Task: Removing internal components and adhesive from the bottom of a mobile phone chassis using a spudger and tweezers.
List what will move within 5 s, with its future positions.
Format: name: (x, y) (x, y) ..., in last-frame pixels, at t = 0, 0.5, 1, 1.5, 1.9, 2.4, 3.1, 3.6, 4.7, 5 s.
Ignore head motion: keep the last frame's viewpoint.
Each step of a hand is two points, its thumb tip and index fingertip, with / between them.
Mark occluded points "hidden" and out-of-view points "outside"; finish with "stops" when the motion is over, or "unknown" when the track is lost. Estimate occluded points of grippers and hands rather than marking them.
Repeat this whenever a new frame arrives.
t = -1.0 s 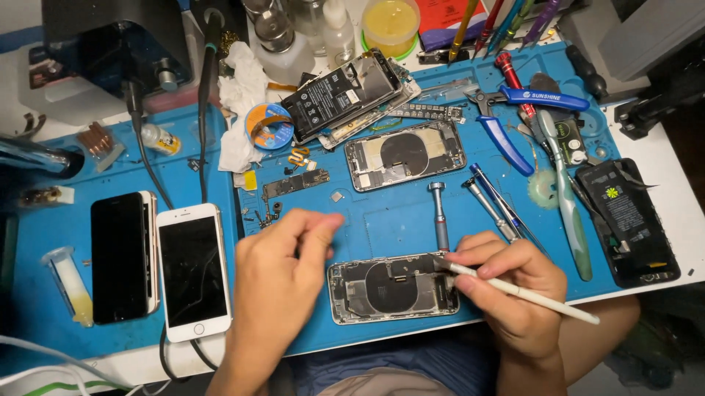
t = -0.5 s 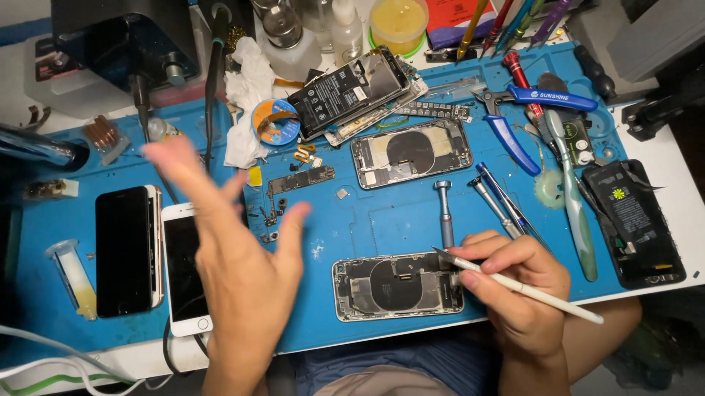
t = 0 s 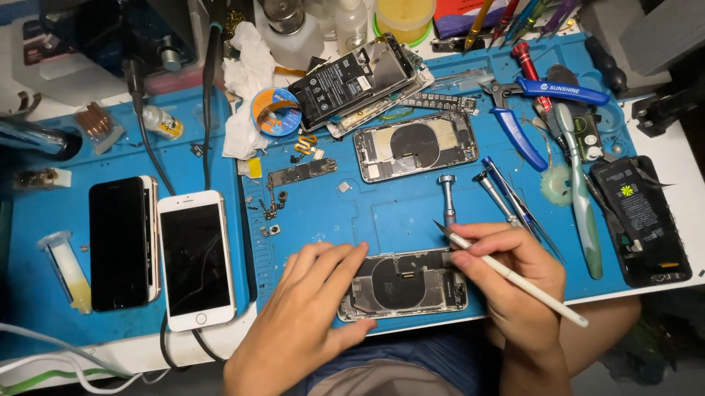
open phone chassis with black charging coil: (401, 285) (401, 301) (378, 276) (396, 269) (415, 264) (425, 269) (431, 265) (435, 266) stops
white-handled craft knife: (513, 277) (492, 300) (469, 288) (506, 288) (562, 318) (477, 321) (472, 315) (469, 317) (454, 317) (455, 319)
gray precision screwdriver: (449, 215) (443, 222) (432, 224) (486, 216) (497, 221) stops
left hand: (376, 323)/(367, 248) (397, 345)/(356, 257) (376, 326)/(329, 248) (384, 320)/(338, 247) (401, 312)/(364, 247) (407, 311)/(388, 233) (416, 309)/(398, 242) (414, 311)/(398, 243) stops
right hand: (456, 257)/(471, 252) (455, 248)/(447, 234) (438, 247)/(440, 221) (490, 239)/(492, 225) (555, 316)/(554, 276) (438, 280)/(438, 279) (441, 269)/(445, 274) (438, 270)/(444, 273) (429, 273)/(436, 275) (427, 274)/(435, 275)

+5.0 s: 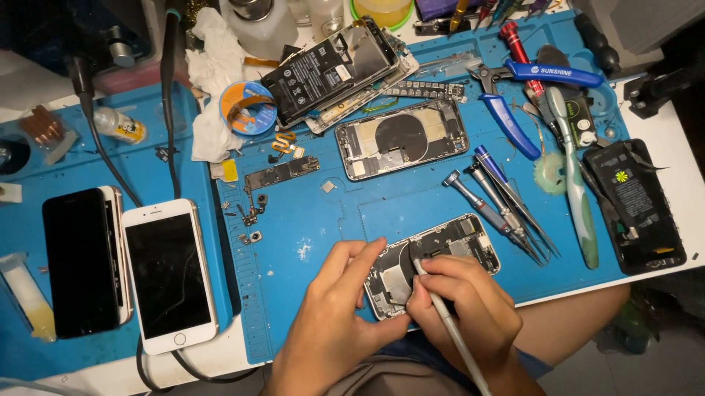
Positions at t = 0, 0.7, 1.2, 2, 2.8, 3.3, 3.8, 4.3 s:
left hand: (404, 317)/(387, 242) (398, 317)/(388, 243) (394, 317)/(387, 244) (391, 313)/(388, 244) stops
right hand: (418, 276)/(426, 277) (415, 279)/(422, 280) (415, 280)/(423, 282) (404, 287)/(414, 286) stops

